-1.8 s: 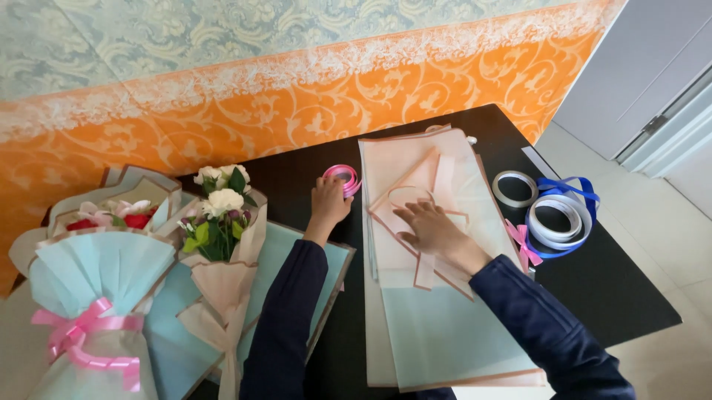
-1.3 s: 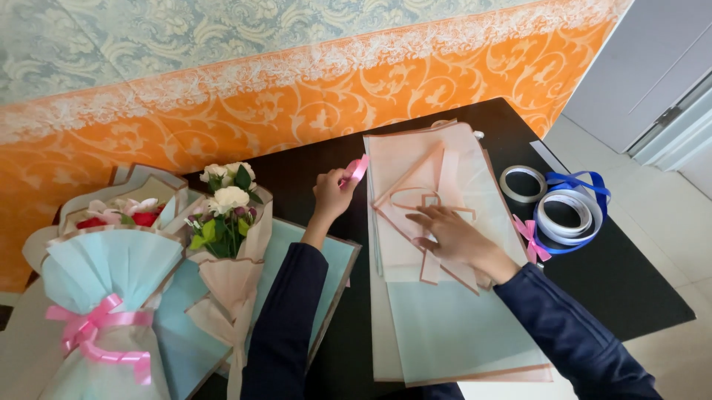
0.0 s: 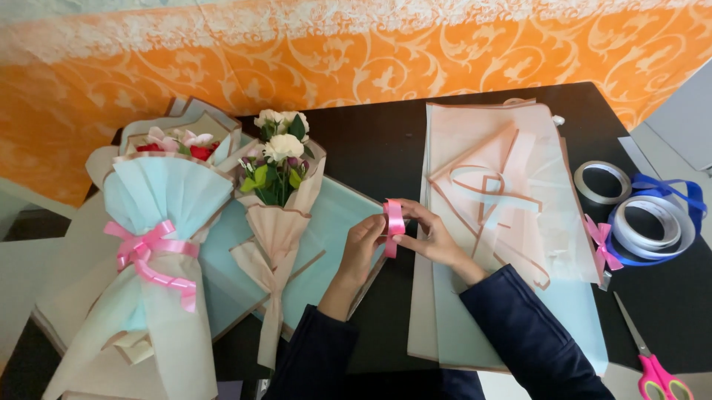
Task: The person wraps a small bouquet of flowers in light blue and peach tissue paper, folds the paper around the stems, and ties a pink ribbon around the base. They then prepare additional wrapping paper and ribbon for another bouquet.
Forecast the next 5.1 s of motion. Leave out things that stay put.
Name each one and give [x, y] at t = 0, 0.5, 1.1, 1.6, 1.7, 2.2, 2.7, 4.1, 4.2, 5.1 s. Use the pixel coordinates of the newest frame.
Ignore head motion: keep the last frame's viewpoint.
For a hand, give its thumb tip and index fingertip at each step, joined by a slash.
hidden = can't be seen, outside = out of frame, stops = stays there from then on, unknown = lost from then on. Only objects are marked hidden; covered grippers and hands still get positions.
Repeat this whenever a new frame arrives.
pink ribbon roll: [394, 223] [390, 224] [394, 227] [399, 234] [399, 233] [401, 235] [415, 219] [381, 217] [372, 215] [403, 229]
left hand: [386, 217]/[397, 221] [389, 221]/[392, 220] [385, 224]/[389, 225] [385, 228]/[389, 229] [385, 230]/[389, 230] [360, 215]/[384, 222] [358, 208]/[340, 201] [384, 226]/[377, 215] [372, 222]/[367, 212] [409, 243]/[403, 232]
right hand: [391, 239]/[392, 200] [386, 243]/[387, 205] [405, 219]/[396, 202] [408, 225]/[398, 217] [408, 227]/[396, 217] [410, 228]/[399, 219] [425, 215]/[414, 205] [448, 191]/[443, 186] [455, 186]/[452, 181] [414, 215]/[405, 206]

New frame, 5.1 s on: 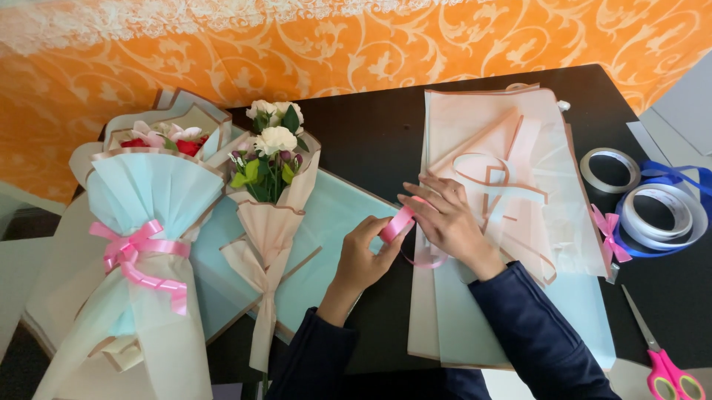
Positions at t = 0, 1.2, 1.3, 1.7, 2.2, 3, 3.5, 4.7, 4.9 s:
left hand: [404, 237]/[399, 226] [390, 224]/[383, 220] [391, 225]/[385, 219] [389, 222]/[379, 201] [389, 221]/[385, 210] [389, 223]/[385, 210] [382, 220]/[380, 207] [381, 219]/[385, 211] [397, 229]/[398, 216]
right hand: [410, 208]/[399, 199] [406, 214]/[401, 202] [405, 213]/[402, 201] [412, 209]/[406, 197] [412, 213]/[404, 202] [418, 209]/[411, 198] [415, 210]/[408, 211] [410, 225]/[407, 231] [408, 229]/[408, 237]

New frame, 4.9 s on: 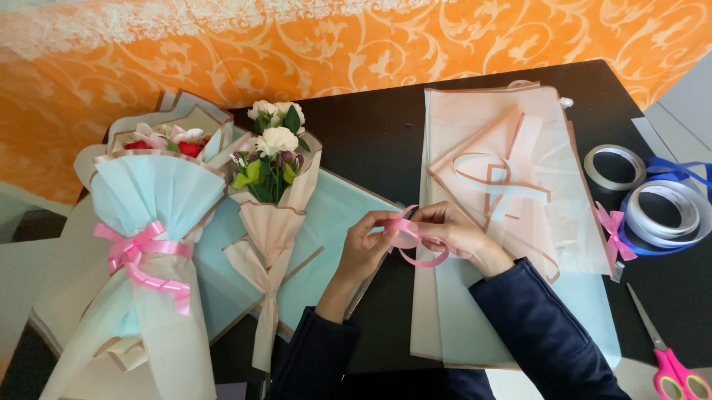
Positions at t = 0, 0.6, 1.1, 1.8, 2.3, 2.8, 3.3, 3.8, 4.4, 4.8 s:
pink ribbon roll: [403, 232] [400, 229] [395, 218] [394, 216] [390, 217] [396, 219] [393, 219] [403, 222] [402, 222] [398, 224]
left hand: [398, 227]/[398, 214] [395, 224]/[395, 208] [378, 212]/[383, 204] [377, 213]/[382, 200] [388, 220]/[383, 204] [392, 221]/[387, 206] [381, 215]/[384, 205] [384, 217]/[389, 208] [386, 219]/[389, 208] [390, 220]/[391, 206]
right hand: [408, 227]/[409, 235] [408, 225]/[407, 231] [408, 218]/[405, 226] [409, 215]/[404, 222] [412, 213]/[409, 212] [415, 210]/[412, 206] [411, 218]/[406, 221] [418, 213]/[416, 221] [419, 217]/[418, 226] [412, 218]/[407, 224]

